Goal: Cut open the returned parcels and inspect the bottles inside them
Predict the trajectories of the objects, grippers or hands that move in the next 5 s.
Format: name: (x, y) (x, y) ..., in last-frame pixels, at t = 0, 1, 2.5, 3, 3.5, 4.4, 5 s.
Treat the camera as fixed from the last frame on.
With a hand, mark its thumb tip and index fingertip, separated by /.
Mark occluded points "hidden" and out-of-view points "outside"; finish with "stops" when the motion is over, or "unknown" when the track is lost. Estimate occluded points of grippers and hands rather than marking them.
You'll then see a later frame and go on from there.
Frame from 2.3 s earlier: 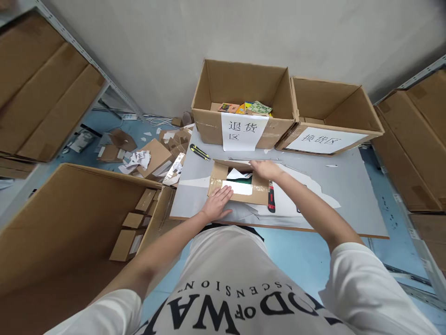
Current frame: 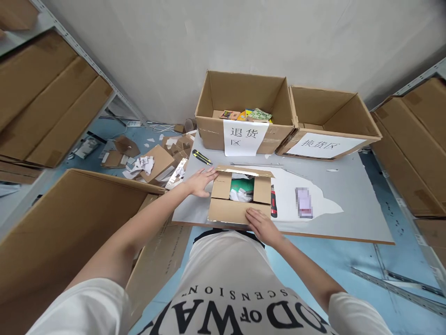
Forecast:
small brown cardboard parcel: (240, 195) (243, 188) (237, 194) (238, 193) (239, 192) (236, 185) (237, 170)
green product box: (242, 186) (242, 186) (231, 184) (233, 185) (231, 187) (235, 182) (250, 200)
left hand: (209, 194)/(219, 176) (242, 197)/(233, 191) (232, 205)/(224, 200) (233, 219)/(222, 204) (232, 217)/(222, 204) (231, 206)/(224, 197) (230, 188)/(223, 179)
right hand: (251, 223)/(244, 214) (252, 206)/(253, 185) (251, 193)/(245, 185) (252, 194)/(244, 185) (251, 194)/(243, 184) (263, 183)/(254, 174) (283, 205)/(270, 195)

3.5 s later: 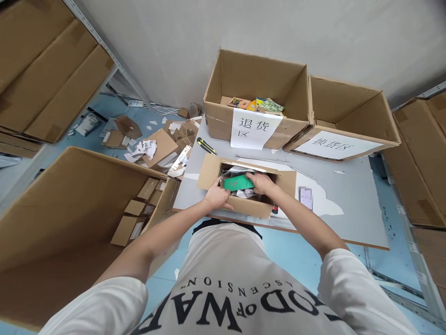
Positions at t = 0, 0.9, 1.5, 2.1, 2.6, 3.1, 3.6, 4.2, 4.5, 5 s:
small brown cardboard parcel: (245, 187) (241, 181) (245, 165) (248, 173) stops
green product box: (238, 182) (250, 180) (267, 201) (246, 205) (247, 206) (257, 210) (255, 210) stops
left hand: (234, 210)/(225, 197) (233, 200)/(227, 190) (234, 181)/(227, 172) (235, 189)/(239, 178) (250, 213)/(248, 187) (246, 211)/(254, 206) (246, 211)/(252, 201) (246, 212)/(250, 200) (249, 211)/(253, 197) (251, 216)/(254, 198)
right hand: (255, 189)/(248, 179) (271, 181)/(263, 170) (291, 206)/(278, 194) (250, 197)/(250, 195) (247, 210)/(244, 194) (265, 217)/(255, 214) (265, 212)/(263, 205) (259, 205)/(252, 200) (258, 204)/(252, 199) (261, 214)/(252, 204)

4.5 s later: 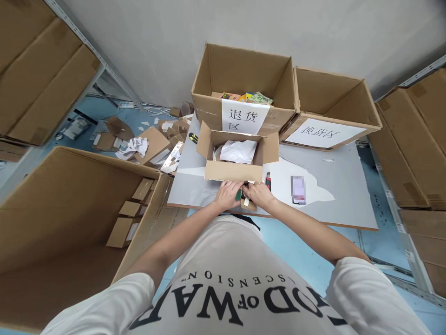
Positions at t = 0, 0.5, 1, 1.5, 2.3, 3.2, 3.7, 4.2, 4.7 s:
green product box: (244, 197) (245, 197) (243, 199) (244, 198) (256, 195) stops
white bottle with metal cap: (246, 194) (248, 194) (249, 196) (260, 184) (263, 157) (259, 161) (261, 163) (260, 163) (257, 161)
left hand: (241, 198)/(245, 185) (244, 203)/(246, 186) (242, 205)/(247, 186) (244, 211)/(244, 184) (250, 164)/(256, 159) (243, 174)/(258, 176) (260, 188)/(248, 166) (243, 177)/(260, 184) (247, 184)/(243, 170)
right hand: (250, 191)/(244, 187) (253, 200)/(244, 192) (261, 201)/(249, 190) (279, 184)/(262, 169) (282, 126)/(280, 128) (286, 131)/(270, 130) (280, 139)/(281, 140) (281, 138)/(270, 137) (290, 138)/(285, 133)

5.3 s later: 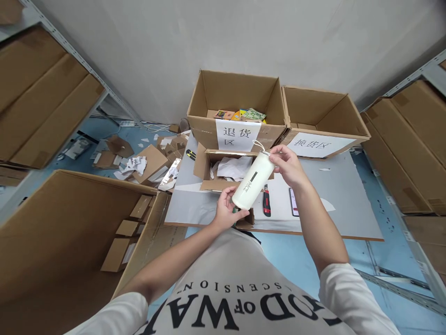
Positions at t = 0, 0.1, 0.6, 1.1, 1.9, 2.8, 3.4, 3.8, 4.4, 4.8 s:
green product box: (244, 217) (244, 217) (244, 217) (242, 219) (236, 220) (234, 221) (233, 218) stops
white bottle with metal cap: (253, 181) (254, 180) (256, 183) (262, 180) (262, 215) (245, 216) (241, 212) (241, 211) hidden hidden
left hand: (247, 213)/(235, 189) (240, 209)/(236, 192) (245, 212)/(239, 198) (242, 226)/(235, 194) (243, 230)/(239, 202) (242, 229)/(240, 206) stops
right hand: (270, 156)/(272, 155) (275, 157)/(276, 155) (277, 164)/(275, 158) (285, 166)/(290, 159) (282, 223)/(291, 209) (255, 225)/(250, 213) (250, 220)/(243, 217) (248, 218)/(244, 218) (241, 219)/(242, 220) (241, 218)/(240, 216)

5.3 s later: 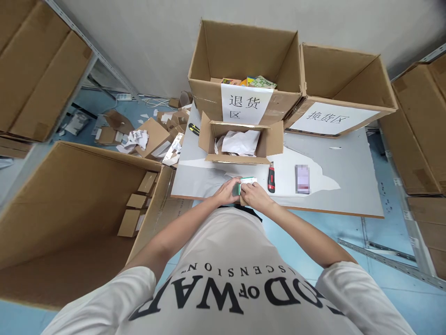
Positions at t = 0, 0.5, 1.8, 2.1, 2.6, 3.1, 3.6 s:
green product box: (245, 188) (246, 190) (243, 186) (242, 187) (246, 185) (273, 180) (441, 69)
left hand: (239, 197)/(242, 185) (239, 197)/(244, 188) (243, 197)/(244, 182) (241, 201)/(243, 183) (235, 185)/(232, 173) (231, 164)/(235, 159) (229, 166)/(234, 159)
right hand: (245, 194)/(243, 195) (253, 203)/(254, 185) (243, 199)/(242, 188) (243, 196)/(242, 188) (246, 194)/(245, 188) (277, 191)/(278, 182) outside

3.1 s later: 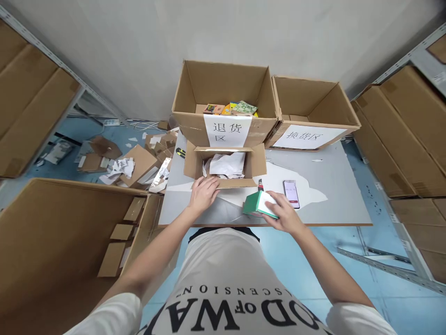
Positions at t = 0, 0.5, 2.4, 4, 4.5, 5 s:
small brown cardboard parcel: (225, 167) (222, 170) (222, 174) (166, 154) (151, 145) (168, 137)
green product box: (259, 204) (379, 107) hidden hidden hidden hidden
left hand: (218, 190)/(221, 184) (216, 192)/(221, 184) (215, 191)/(219, 183) (123, 186)/(118, 175) (105, 171)/(97, 158) (98, 186)/(82, 178)
right hand: (264, 215)/(264, 206) (397, 106)/(430, 87) (295, 121)/(300, 125) (169, 171)/(167, 155) (149, 148)/(153, 126) (152, 156)/(151, 135)

